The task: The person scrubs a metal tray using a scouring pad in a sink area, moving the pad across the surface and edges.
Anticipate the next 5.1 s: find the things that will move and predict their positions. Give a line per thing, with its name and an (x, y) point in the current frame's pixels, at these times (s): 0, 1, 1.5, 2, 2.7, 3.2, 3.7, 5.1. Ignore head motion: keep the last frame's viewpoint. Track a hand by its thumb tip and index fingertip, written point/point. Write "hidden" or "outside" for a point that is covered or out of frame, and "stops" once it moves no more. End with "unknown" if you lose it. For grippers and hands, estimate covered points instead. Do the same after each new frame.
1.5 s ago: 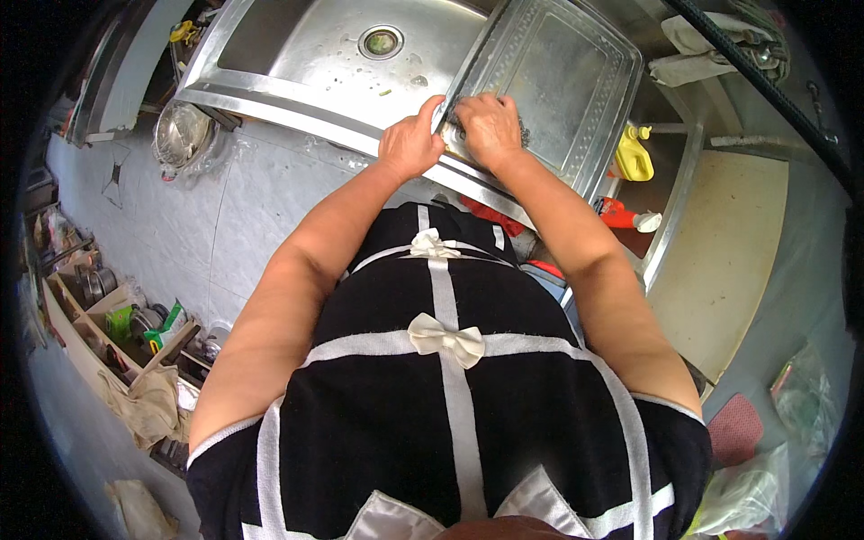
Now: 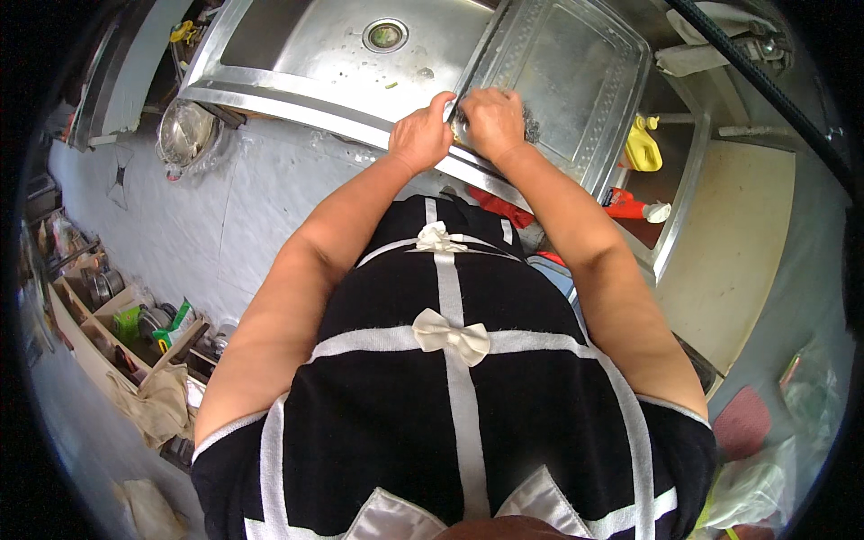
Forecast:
steel wool scouring pad: (497, 126) (471, 126) (463, 128) (464, 123) (467, 106) (469, 118) (472, 121) (478, 84)
right hand: (475, 119)/(466, 113) (470, 145)/(472, 116) (473, 138)/(475, 124) (468, 138)/(474, 122) (474, 120)/(479, 108) (472, 131)/(478, 121) (474, 131)/(479, 118) (484, 92)/(483, 81)

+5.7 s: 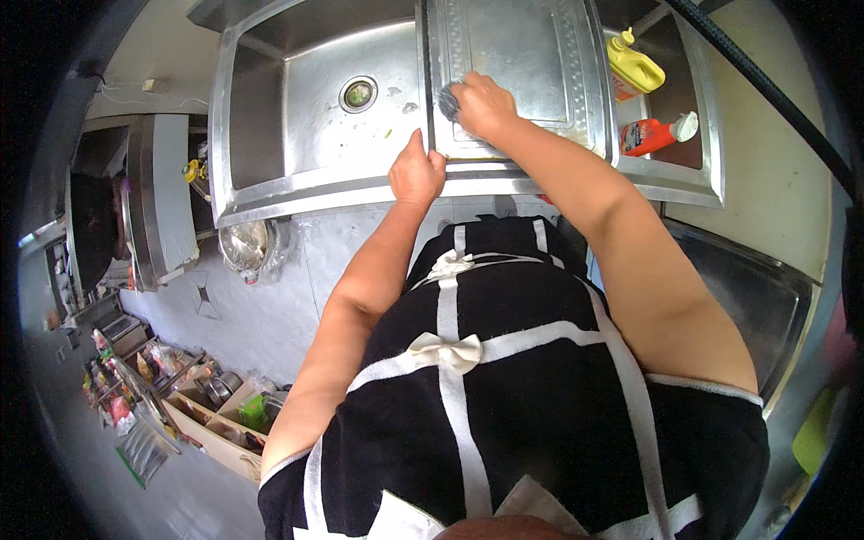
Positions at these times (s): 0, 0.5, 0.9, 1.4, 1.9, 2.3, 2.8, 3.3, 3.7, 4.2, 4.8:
steel wool scouring pad: (454, 103) (457, 112) (466, 119) (477, 94) (491, 62) (461, 125) (545, 99) (502, 73) (522, 56) (491, 59) (487, 76)
right hand: (465, 106)/(458, 99) (469, 115)/(464, 111) (481, 125)/(475, 123) (480, 94)/(478, 92) (493, 56)/(488, 54) (474, 131)/(466, 125) (553, 109)/(548, 99) (510, 80)/(506, 75) (530, 65)/(524, 54) (502, 64)/(496, 59) (500, 79)/(492, 77)

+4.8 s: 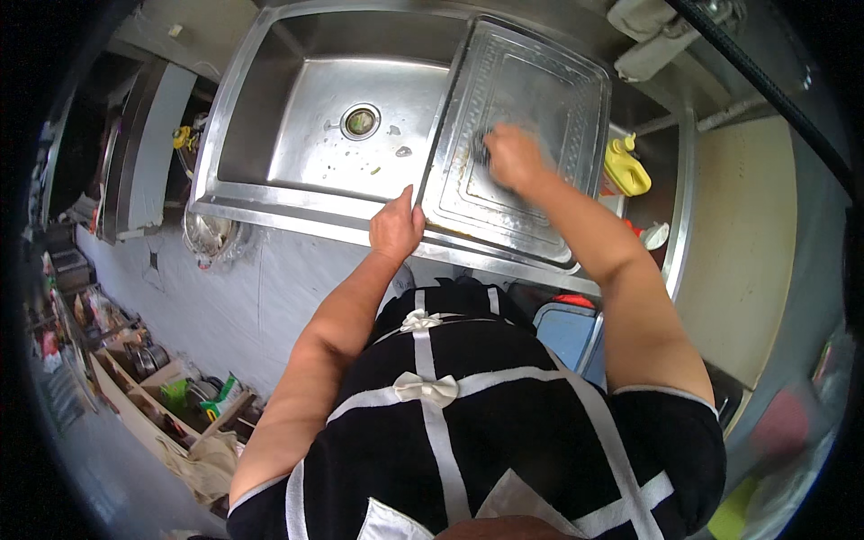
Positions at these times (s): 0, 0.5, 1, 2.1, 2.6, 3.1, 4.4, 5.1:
steel wool scouring pad: (487, 147) (490, 149) (503, 119) (507, 85) (471, 183) (475, 185) (466, 180) (485, 170)
right hand: (498, 153)/(491, 149) (501, 145)/(494, 140) (509, 122)/(501, 112) (517, 86)/(511, 82) (486, 195)/(479, 188) (484, 195)/(479, 189) (471, 192)/(465, 182) (488, 178)/(483, 168)

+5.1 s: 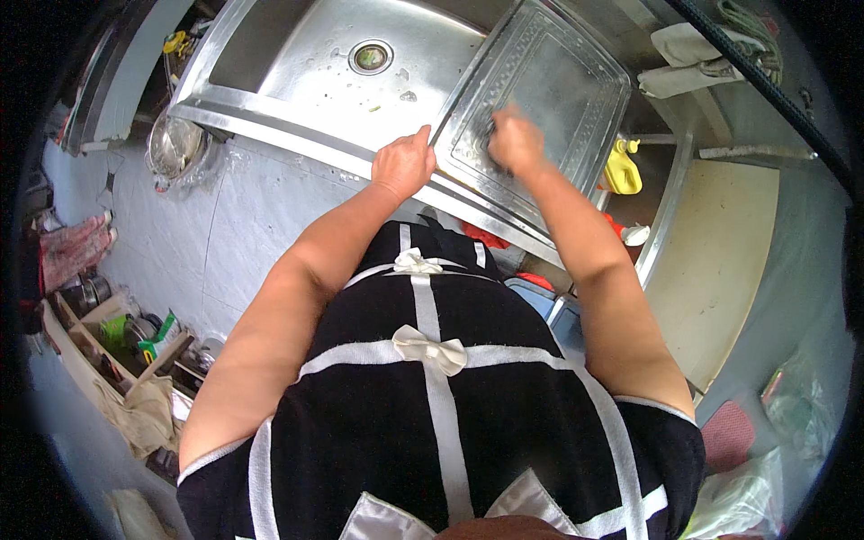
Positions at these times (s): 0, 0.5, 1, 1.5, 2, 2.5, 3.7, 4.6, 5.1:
rectangular metal tray: (543, 105) (539, 102) (541, 116) (537, 113) (529, 107) (517, 91) (522, 101) (532, 102) (530, 100)
steel wool scouring pad: (495, 131) (492, 106) (577, 186) (563, 192) (566, 185) (574, 147) (525, 167) (545, 181) (548, 178)
left hand: (429, 151)/(424, 131) (431, 151)/(427, 129) (426, 149)/(421, 127) (420, 142)/(413, 123) (412, 157)/(402, 154) (436, 152)/(412, 131) (432, 144)/(418, 121) (464, 204)/(483, 188) (463, 202)/(476, 189)
right hand: (497, 139)/(493, 129) (496, 113)/(494, 99) (575, 178)/(590, 179) (564, 187)/(580, 189) (566, 180)/(584, 180) (571, 156)/(585, 142) (529, 184)/(525, 165) (534, 198)/(546, 180) (536, 194)/(547, 176)

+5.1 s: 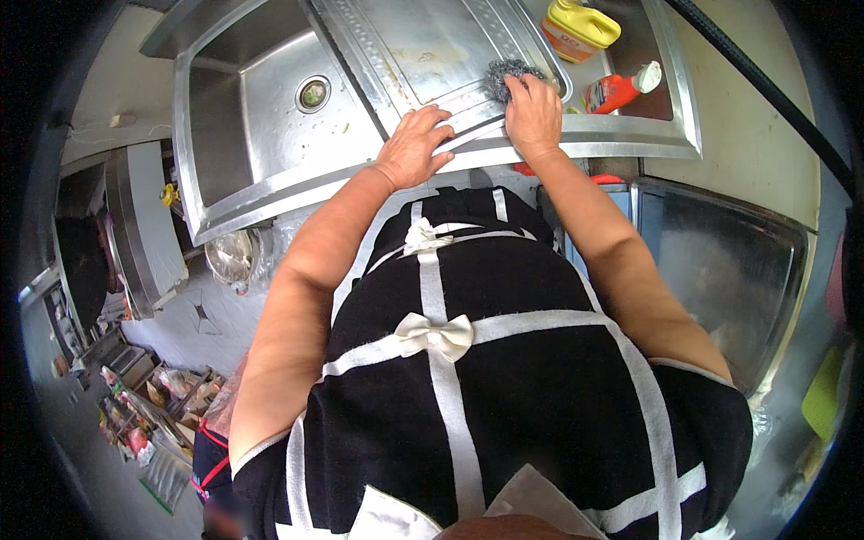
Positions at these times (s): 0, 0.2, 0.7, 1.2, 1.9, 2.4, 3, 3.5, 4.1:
rectangular metal tray: (432, 30) (431, 31) (431, 32) (429, 35) (430, 47) stops
left hand: (448, 155)/(451, 136) (445, 156)/(447, 137) (431, 163)/(435, 143) (418, 168)/(423, 149) (396, 138)/(381, 129) (338, 125)/(345, 127) (310, 120)/(302, 114) (324, 131)/(308, 120) (311, 124)/(308, 116)

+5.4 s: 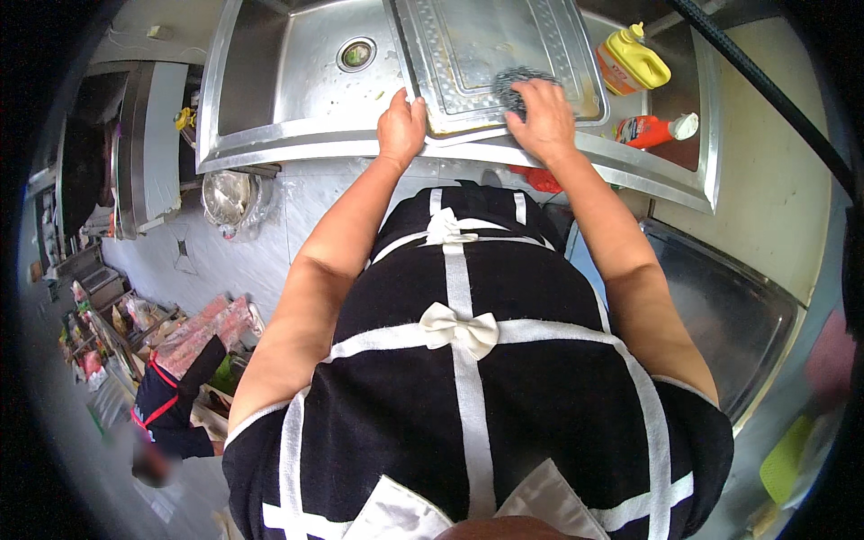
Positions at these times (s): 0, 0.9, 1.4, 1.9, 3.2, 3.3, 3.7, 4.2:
steel wool scouring pad: (520, 90) (460, 110) (460, 110) (476, 90) (496, 64) (501, 62) (551, 56) (551, 56)
left hand: (420, 101)/(405, 94) (419, 97)/(404, 91) (421, 101)/(401, 91) (442, 135)/(412, 80) (427, 129)/(415, 80) (421, 129)/(402, 83) (396, 119)/(395, 103) (405, 126)/(402, 104)
right hand: (516, 112)/(515, 86) (470, 123)/(456, 120) (464, 123)/(453, 119) (481, 107)/(474, 85) (493, 81)/(496, 53) (512, 69)/(521, 41) (581, 84)/(591, 82) (578, 94)/(585, 93)

